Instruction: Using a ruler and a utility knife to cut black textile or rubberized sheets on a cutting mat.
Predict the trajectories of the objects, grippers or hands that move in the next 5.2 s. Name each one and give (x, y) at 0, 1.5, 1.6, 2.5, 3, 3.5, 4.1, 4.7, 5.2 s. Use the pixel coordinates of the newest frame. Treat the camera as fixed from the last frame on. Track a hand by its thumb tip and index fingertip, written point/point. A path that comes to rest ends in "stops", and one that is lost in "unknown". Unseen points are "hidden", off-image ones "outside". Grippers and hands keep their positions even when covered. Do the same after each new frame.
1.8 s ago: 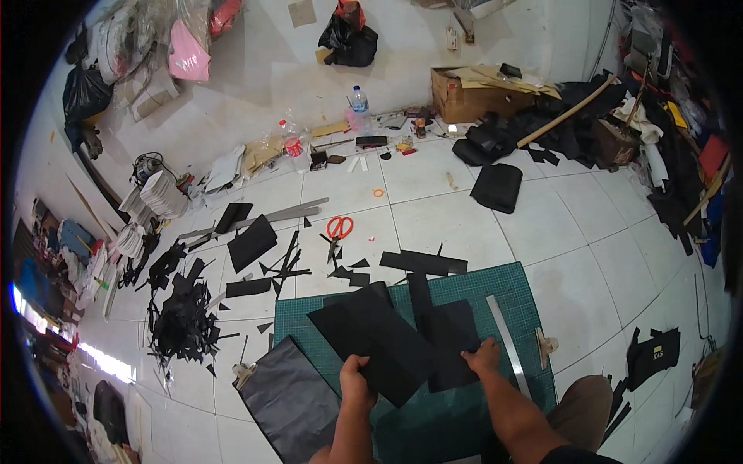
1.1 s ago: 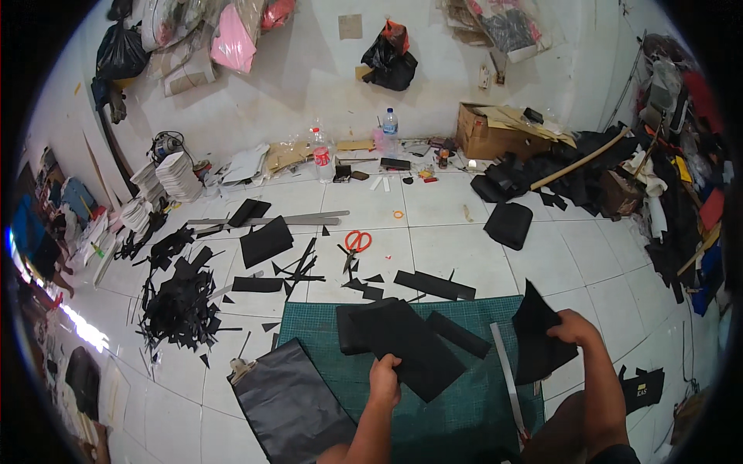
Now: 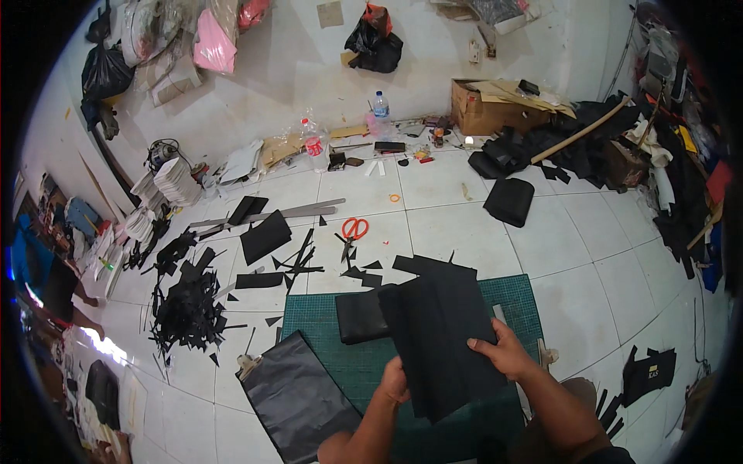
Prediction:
black cut fabric panels: (450, 341) (440, 307) (442, 306) (468, 338) (462, 338) (447, 350) (395, 295) (271, 237) (271, 237)
left hand: (410, 347)/(426, 347) (352, 325)/(370, 310) (356, 325)/(378, 313) (440, 350)/(436, 325) (432, 348)/(433, 331) (358, 351)/(350, 335) (337, 377)/(314, 375) (340, 383)/(316, 380) (326, 380)/(304, 378)
right hand: (469, 342)/(470, 326) (485, 314)/(486, 290) (493, 311)/(489, 285) (486, 330)/(478, 307) (485, 332)/(483, 310) (473, 342)/(474, 323) (414, 286)/(415, 279) (312, 250)/(312, 242) (500, 317)/(506, 313)

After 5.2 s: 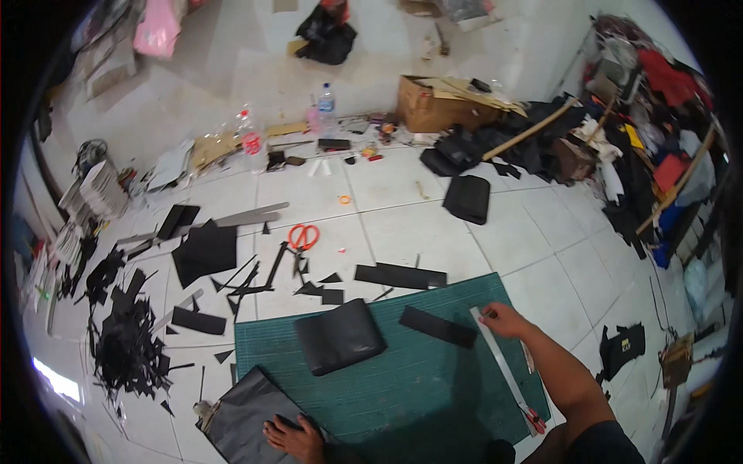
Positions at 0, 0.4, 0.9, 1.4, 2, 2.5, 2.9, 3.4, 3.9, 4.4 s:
left hand: (299, 418)/(273, 419) (286, 413)/(264, 415) (282, 359)/(268, 351) outside unknown
right hand: (478, 321)/(482, 315) (516, 332)/(520, 321) (512, 281)/(515, 269) (528, 315)/(532, 307) (510, 323)/(512, 312) (518, 314)/(529, 272) (514, 298)/(524, 270) (524, 324)/(526, 313) (512, 325)/(515, 314) (522, 321)/(525, 310)

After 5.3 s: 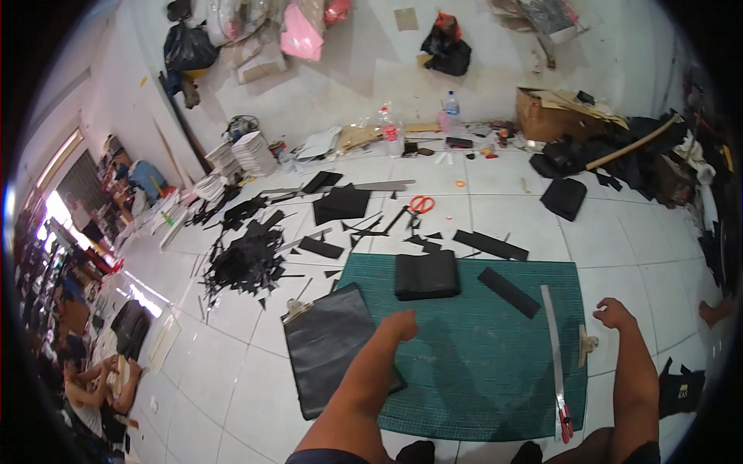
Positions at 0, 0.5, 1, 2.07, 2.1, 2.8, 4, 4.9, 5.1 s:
bundle of small black pieces: hidden hidden hidden (581, 125) (581, 125) (585, 129) (578, 142) (536, 163) (521, 185)
left hand: (413, 325)/(408, 316) (411, 329)/(408, 321) (385, 330)/(377, 329) (407, 285)/(401, 287) (426, 268)/(419, 273) (554, 170)/(550, 162) (549, 160)/(536, 154) (498, 176)/(496, 179) (491, 199)/(484, 201)
right hand: (594, 315)/(599, 308) (580, 313)/(585, 305) (578, 308)/(581, 307) (585, 288)/(592, 279) (584, 281)/(591, 272) (576, 259)/(589, 258) stops

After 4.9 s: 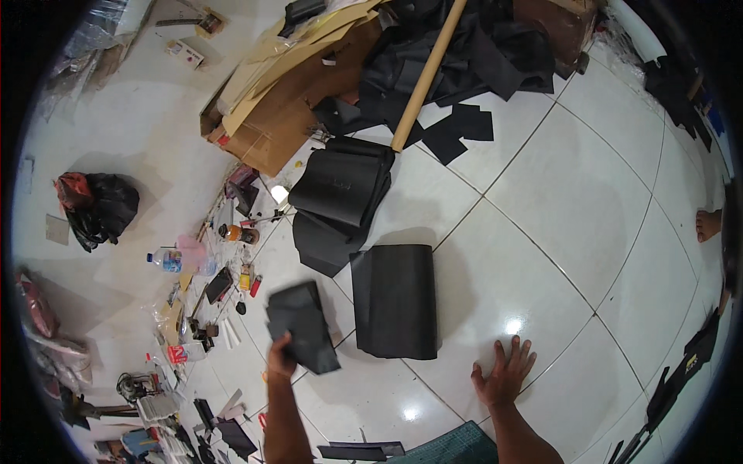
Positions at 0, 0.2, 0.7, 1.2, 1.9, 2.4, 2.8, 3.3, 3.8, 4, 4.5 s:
bundle of small black pieces: (302, 326) (319, 344) (328, 357) stops
folded black sheets with long handwritten label: (339, 187) (339, 187) (339, 187) (336, 184) (272, 206) (275, 334) (267, 321) (273, 328) (268, 323) (296, 307) (466, 193)
left hand: (286, 334)/(290, 323) (311, 347)/(309, 341) (318, 250)/(316, 256) (342, 199)/(329, 210) (258, 235)/(252, 216) (275, 359)/(270, 339) (266, 344)/(263, 327) (272, 350)/(272, 335) (268, 348)/(267, 331) (298, 337)/(294, 315) (461, 222)/(448, 202)

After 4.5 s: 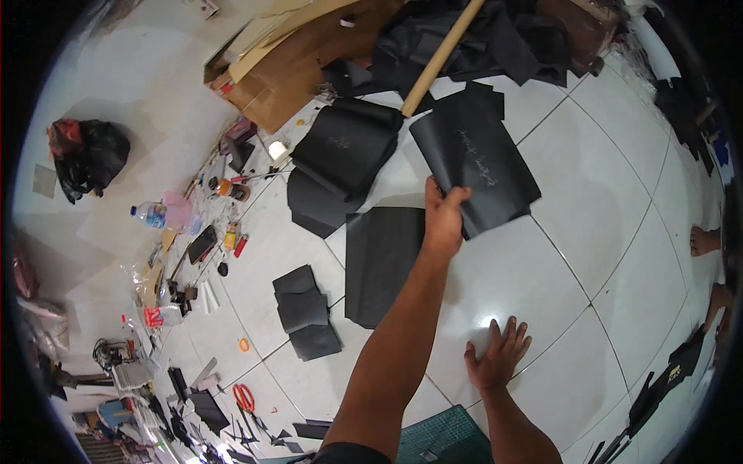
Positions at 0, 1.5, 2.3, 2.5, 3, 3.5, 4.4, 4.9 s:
folded black sheets with long handwritten label: (476, 162) (467, 180) stops
folded black sheets with short handwritten label: (345, 144) (344, 148) (291, 177) (369, 344) (442, 463) outside outside outside
left hand: (468, 191)/(455, 171) (347, 142)/(365, 121) (283, 181)/(276, 165) (335, 356)/(329, 339) outside/(422, 456) outside outside outside
right hand: (472, 346)/(496, 323) (464, 352)/(489, 330) (467, 344)/(490, 321) (466, 341)/(491, 317) outside/(462, 450) outside outside outside

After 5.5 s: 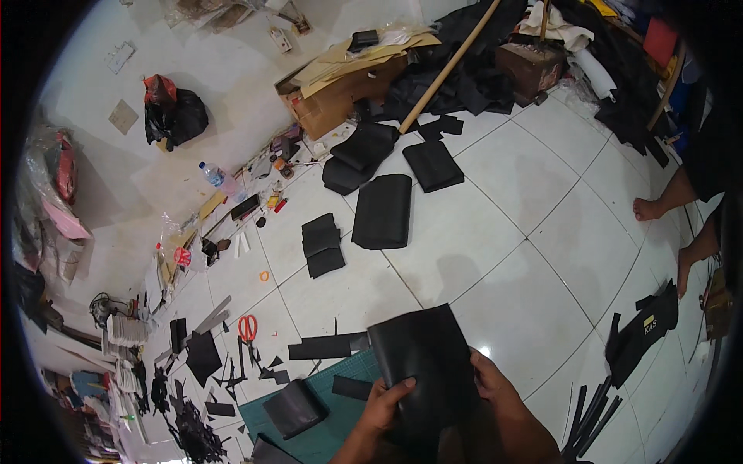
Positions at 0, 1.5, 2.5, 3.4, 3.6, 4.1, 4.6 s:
folded black sheets with short handwritten label: (423, 367) (529, 229) (516, 234) stops
large folded black sheet stack: (382, 211) (382, 211) (382, 211) (382, 211) (380, 216) (365, 203) (405, 158)
left hand: (412, 382)/(417, 374) (520, 227)/(515, 234) (428, 198)/(428, 176) (409, 221)/(385, 209) (409, 234)/(386, 213) (357, 199)/(353, 198) (405, 178)/(412, 160)
right hand: (464, 361)/(448, 349) (475, 299)/(485, 280) (476, 298)/(486, 288) (477, 296)/(488, 287) (478, 297)/(488, 287) (476, 296)/(487, 285) (470, 301)/(480, 288)

